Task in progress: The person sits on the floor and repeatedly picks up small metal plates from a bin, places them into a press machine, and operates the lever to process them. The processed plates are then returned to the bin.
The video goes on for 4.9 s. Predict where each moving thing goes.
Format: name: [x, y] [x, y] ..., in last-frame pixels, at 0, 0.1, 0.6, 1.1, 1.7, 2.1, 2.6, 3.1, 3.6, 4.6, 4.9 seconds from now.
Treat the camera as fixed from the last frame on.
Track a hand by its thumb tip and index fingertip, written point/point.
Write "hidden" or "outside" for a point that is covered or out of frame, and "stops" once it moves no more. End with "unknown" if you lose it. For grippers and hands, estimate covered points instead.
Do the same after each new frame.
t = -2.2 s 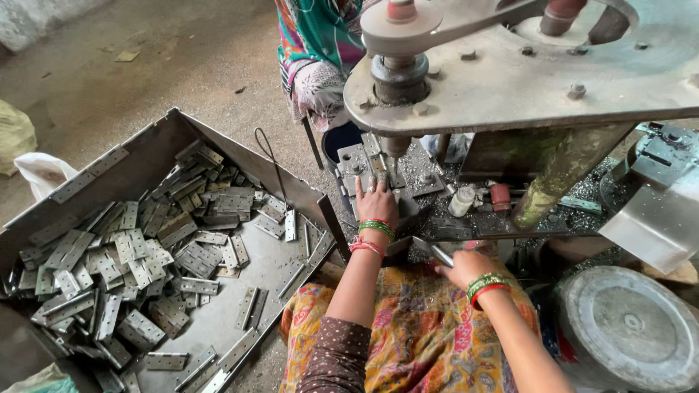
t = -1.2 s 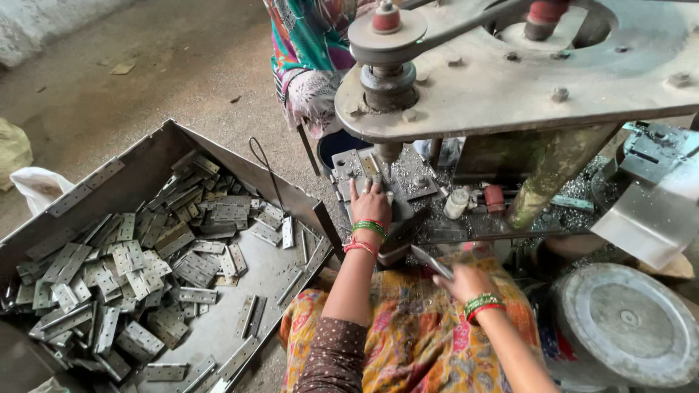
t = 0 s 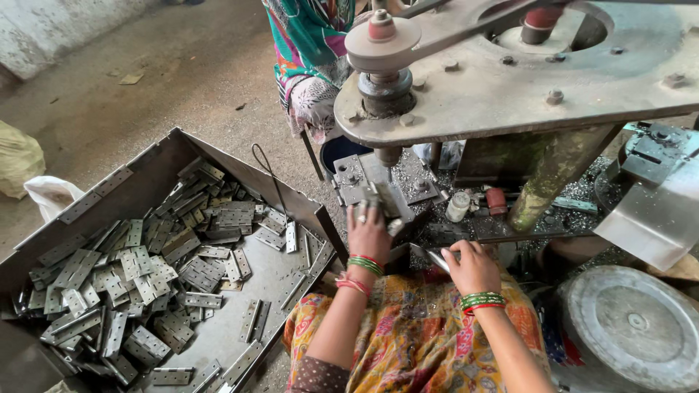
metal lever handle: [434, 258] [433, 254] [436, 278] [436, 280] [434, 267] [434, 258] [432, 261] [447, 271] [452, 248] [442, 258] [438, 260]
steel hinge plate: [371, 199] [396, 198] [388, 194] [389, 193] [385, 181] [384, 180] [372, 171] stops
steel hinge plate: [242, 362] [242, 362] [242, 362] [242, 362] [242, 362] [242, 362] [242, 362] [242, 362] [238, 345] [274, 264] [352, 203]
left hand: [388, 229]/[377, 208] [393, 223]/[388, 204] [391, 218]/[388, 209] [389, 216]/[389, 216] [389, 211]/[387, 207] [385, 208]/[387, 201] [383, 206]/[385, 205] [383, 229]/[383, 216] [242, 356]/[239, 338] [274, 280]/[280, 259] [360, 211]/[368, 188]
right hand: [445, 248]/[456, 249] [445, 249]/[456, 250] [442, 293]/[459, 292] [442, 296]/[460, 300] [440, 283]/[455, 285] [441, 280]/[454, 280] [440, 279]/[456, 278] [445, 288]/[465, 292] [454, 267]/[478, 269] [447, 277]/[465, 276] [442, 278]/[459, 274]

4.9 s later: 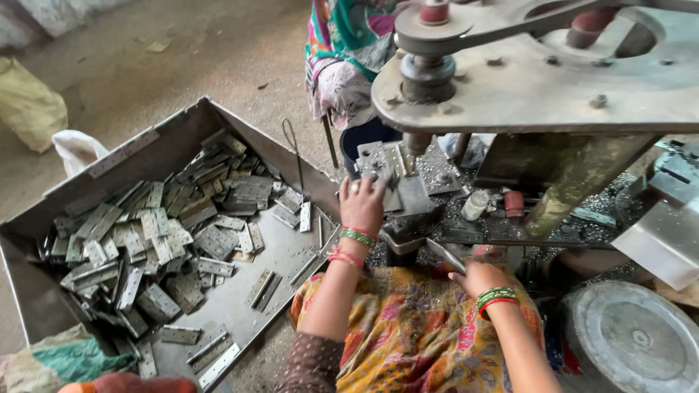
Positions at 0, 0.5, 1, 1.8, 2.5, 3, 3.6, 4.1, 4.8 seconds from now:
metal lever handle: [448, 255] [446, 253] [444, 254] [442, 259] [446, 274] [442, 262] [445, 268] [444, 254] [444, 254]
steel hinge plate: [377, 186] [406, 189] [412, 197] [406, 188] [399, 177] [394, 165] [393, 156] [412, 196] [391, 190]
left hand: [377, 198]/[388, 176] [401, 218]/[388, 189] [413, 217]/[407, 214] [409, 207]/[401, 199] [405, 198]/[402, 190] [401, 194]/[397, 190] [400, 185]/[399, 184] [419, 225]/[415, 220] [397, 205]/[394, 182]
right hand: [450, 274]/[467, 272] [449, 273]/[465, 275] [446, 273]/[464, 272] [446, 277]/[465, 284] [450, 289]/[464, 299] [447, 279]/[465, 286] [451, 284]/[467, 294] [456, 246]/[470, 248] [459, 250]/[468, 250]

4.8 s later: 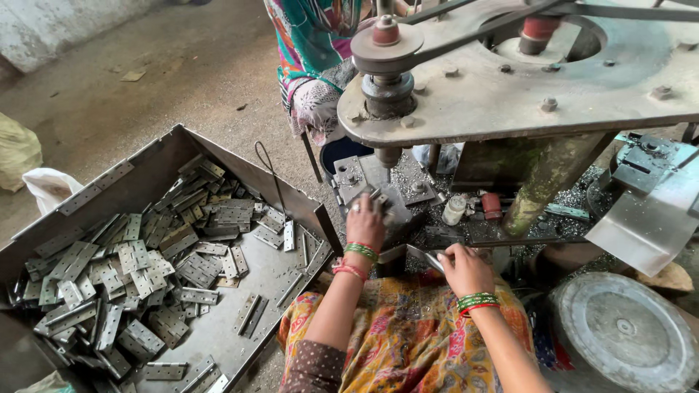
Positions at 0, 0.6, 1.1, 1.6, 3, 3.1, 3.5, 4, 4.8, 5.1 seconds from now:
metal lever handle: [427, 259] [426, 257] [431, 275] [430, 269] [447, 268] [443, 255] [445, 252] [446, 252] [436, 265] [432, 262]
steel hinge plate: [369, 200] [387, 195] [389, 194] [382, 180] [372, 166] stops
steel hinge plate: [197, 377] [197, 377] [197, 377] [197, 377] [197, 377] [197, 377] [197, 377] [233, 323] [264, 294] [318, 224]
folded steel hinge plate: [166, 371] [166, 371] [166, 371] [166, 371] [166, 371] [166, 371] [148, 365] [169, 354] stops
left hand: [378, 213]/[373, 191] [396, 212]/[387, 199] [391, 219]/[387, 212] [386, 205]/[384, 198] [355, 251]/[352, 238] [297, 281]/[295, 266] [186, 364]/[176, 359] [234, 316]/[218, 312] [259, 295]/[260, 280] [295, 213]/[290, 204]
right hand: [441, 253]/[450, 253] [439, 257]/[449, 258] [436, 293]/[450, 292] [436, 289]/[449, 295] [444, 280]/[464, 279] [450, 273]/[471, 278] [449, 272]/[472, 272] [449, 272]/[471, 271] [441, 283]/[458, 282] [436, 282]/[452, 281]

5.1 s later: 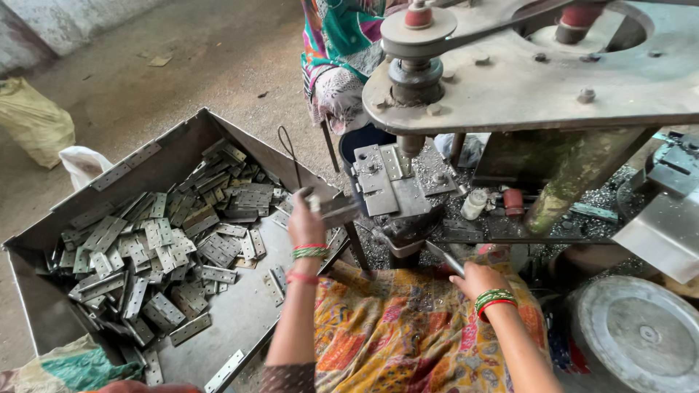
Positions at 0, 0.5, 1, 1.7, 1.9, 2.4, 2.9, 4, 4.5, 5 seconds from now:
metal lever handle: [448, 258] [447, 257] [453, 278] [451, 260] [447, 258] [447, 262] [450, 270] [452, 255] stops
steel hinge plate: [336, 212] [414, 203] [410, 192] [399, 170] [398, 180] [399, 171] [396, 168] [425, 209] [405, 191] [414, 195]
left hand: [314, 201]/[309, 192] [412, 230]/[404, 210] [413, 214]/[408, 205] [406, 199]/[404, 195] [408, 200]/[404, 198] [403, 199]/[402, 196] [406, 203]/[403, 196] [416, 226]/[416, 217] [410, 204]/[401, 184] [425, 215]/[413, 208]
right hand: [451, 277]/[468, 278] [451, 277]/[466, 276] [457, 292]/[473, 291] [455, 285]/[466, 289] [451, 279]/[468, 280] [451, 282]/[467, 286] [452, 287]/[468, 295] [468, 248]/[478, 252] [467, 250]/[477, 251] [464, 253]/[475, 257]

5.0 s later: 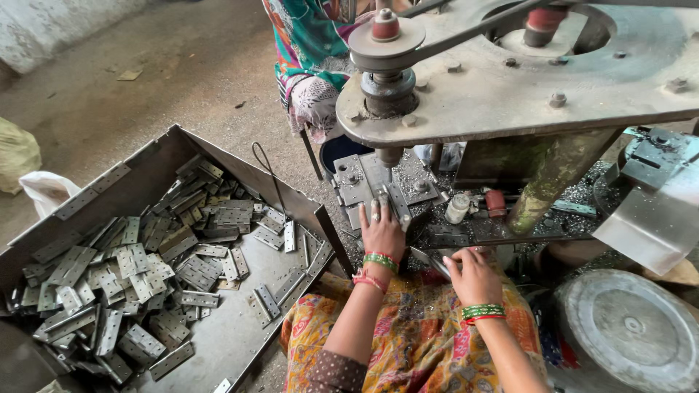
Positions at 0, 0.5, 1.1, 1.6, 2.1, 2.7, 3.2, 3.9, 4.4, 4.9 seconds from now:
metal lever handle: [431, 261] [433, 273] [435, 267] [432, 278] [435, 278] [444, 262] [446, 265] [436, 268] [432, 266] [432, 262]
steel hinge plate: [393, 202] [388, 192] [385, 180] [376, 180] [373, 174] stops
steel hinge plate: [263, 305] [263, 305] [263, 305] [263, 305] [263, 305] [273, 278] [256, 311] [307, 235] [387, 215] [384, 204]
left hand: [406, 221]/[393, 214] [393, 220]/[387, 214] [389, 206]/[387, 204] [383, 205]/[381, 203] [384, 200]/[383, 198] [276, 273]/[272, 260] [255, 296]/[250, 286] [297, 240]/[290, 234] [376, 225]/[358, 208] [397, 218]/[393, 211]
right hand: [446, 258]/[457, 260] [437, 298]/[451, 293] [444, 290]/[458, 292] [441, 292]/[455, 295] [443, 294]/[457, 299] [449, 280]/[469, 278] [451, 282]/[469, 282] [442, 286]/[458, 283] stops

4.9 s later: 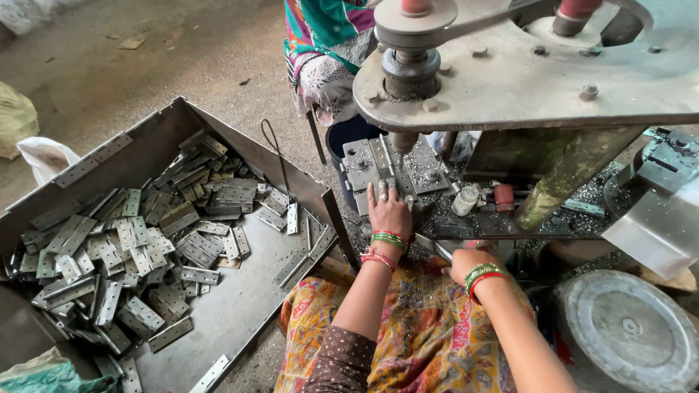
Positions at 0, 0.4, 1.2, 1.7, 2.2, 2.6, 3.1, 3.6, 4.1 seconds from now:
metal lever handle: [437, 249] [440, 265] [437, 250] [435, 252] [439, 261] [441, 252] [438, 253] [436, 250] [439, 267]
steel hinge plate: [396, 186] [394, 185] [384, 170] [382, 161] [379, 163] [420, 221] [385, 199] [412, 196] [401, 181]
left hand: [405, 203]/[400, 196] [407, 207]/[402, 204] [393, 197]/[392, 200] [392, 193]/[393, 192] [393, 193]/[393, 194] [410, 237]/[410, 227] [401, 217]/[403, 199] [413, 223]/[399, 211] [403, 203]/[396, 189]
right hand: [444, 272]/[460, 267] [447, 286]/[458, 293] [443, 274]/[459, 275] [441, 273]/[459, 272] [443, 272]/[460, 275] [450, 250]/[465, 246] [453, 249]/[464, 250] [451, 251]/[461, 252] [440, 278]/[456, 274]

